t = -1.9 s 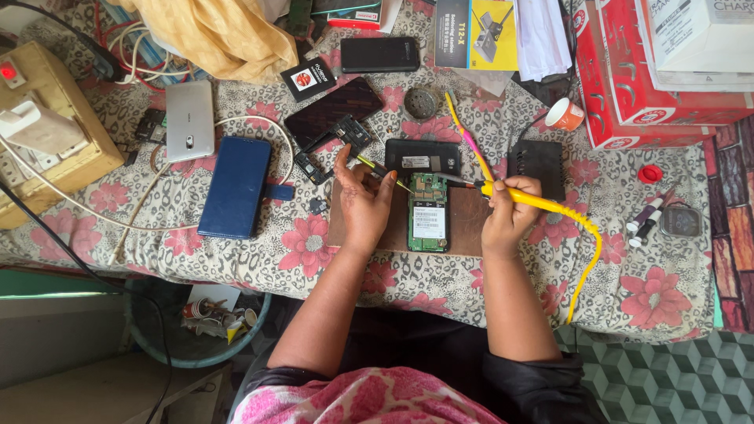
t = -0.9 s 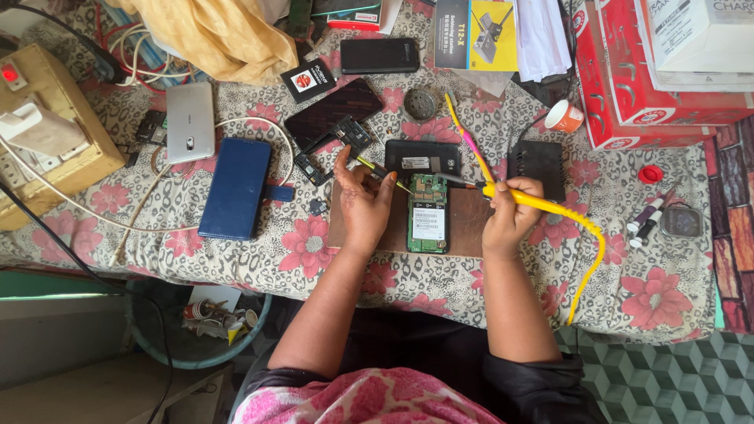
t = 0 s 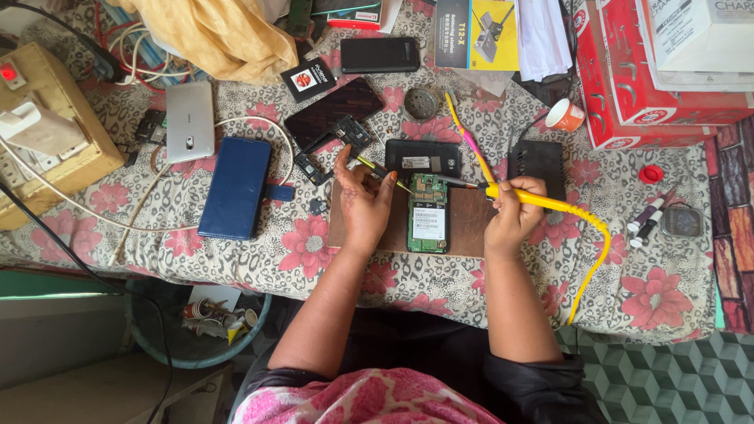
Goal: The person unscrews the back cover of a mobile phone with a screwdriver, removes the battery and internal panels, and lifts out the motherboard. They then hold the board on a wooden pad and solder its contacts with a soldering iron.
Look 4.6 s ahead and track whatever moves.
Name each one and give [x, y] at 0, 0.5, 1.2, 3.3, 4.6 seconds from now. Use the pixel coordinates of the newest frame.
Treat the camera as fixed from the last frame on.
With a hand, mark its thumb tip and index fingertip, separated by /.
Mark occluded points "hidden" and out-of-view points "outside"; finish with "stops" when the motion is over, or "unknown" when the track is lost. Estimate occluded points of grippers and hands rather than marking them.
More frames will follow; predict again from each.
yellow soldering iron: [520, 196] [518, 197] [515, 198] [522, 194] [505, 209]
right hand: [508, 183]/[511, 184] [506, 184]/[510, 186] [502, 185]/[508, 185] [511, 180]/[515, 181] [490, 196]/[497, 192]

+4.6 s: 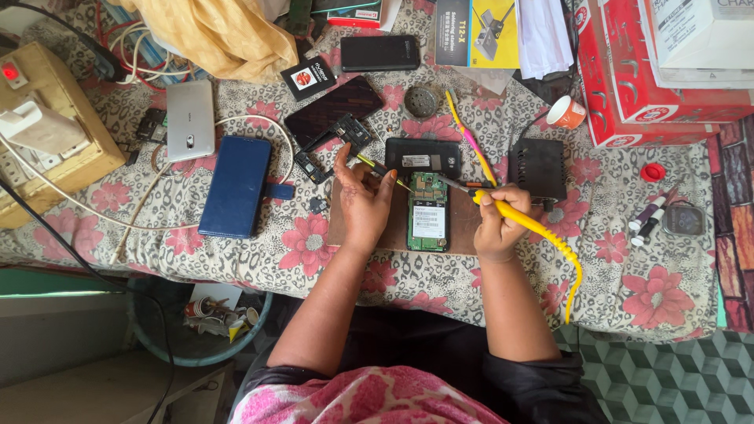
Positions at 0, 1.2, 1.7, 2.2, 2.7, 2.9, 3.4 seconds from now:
yellow soldering iron: [505, 208] [515, 202] [505, 212] [505, 218] [505, 225] stops
yellow-green and black screwdriver: [381, 168] [381, 170] [383, 171] [385, 176] [388, 183] stops
left hand: [392, 176]/[346, 146] [393, 176]/[346, 147] [394, 177]/[348, 148] [397, 182]/[351, 152] [398, 190]/[355, 159] stops
right hand: [490, 195]/[497, 192] [501, 188]/[506, 187] [491, 195]/[500, 194] [489, 201]/[501, 196] [489, 209]/[499, 204] [490, 211]/[500, 206] [489, 217]/[498, 213]

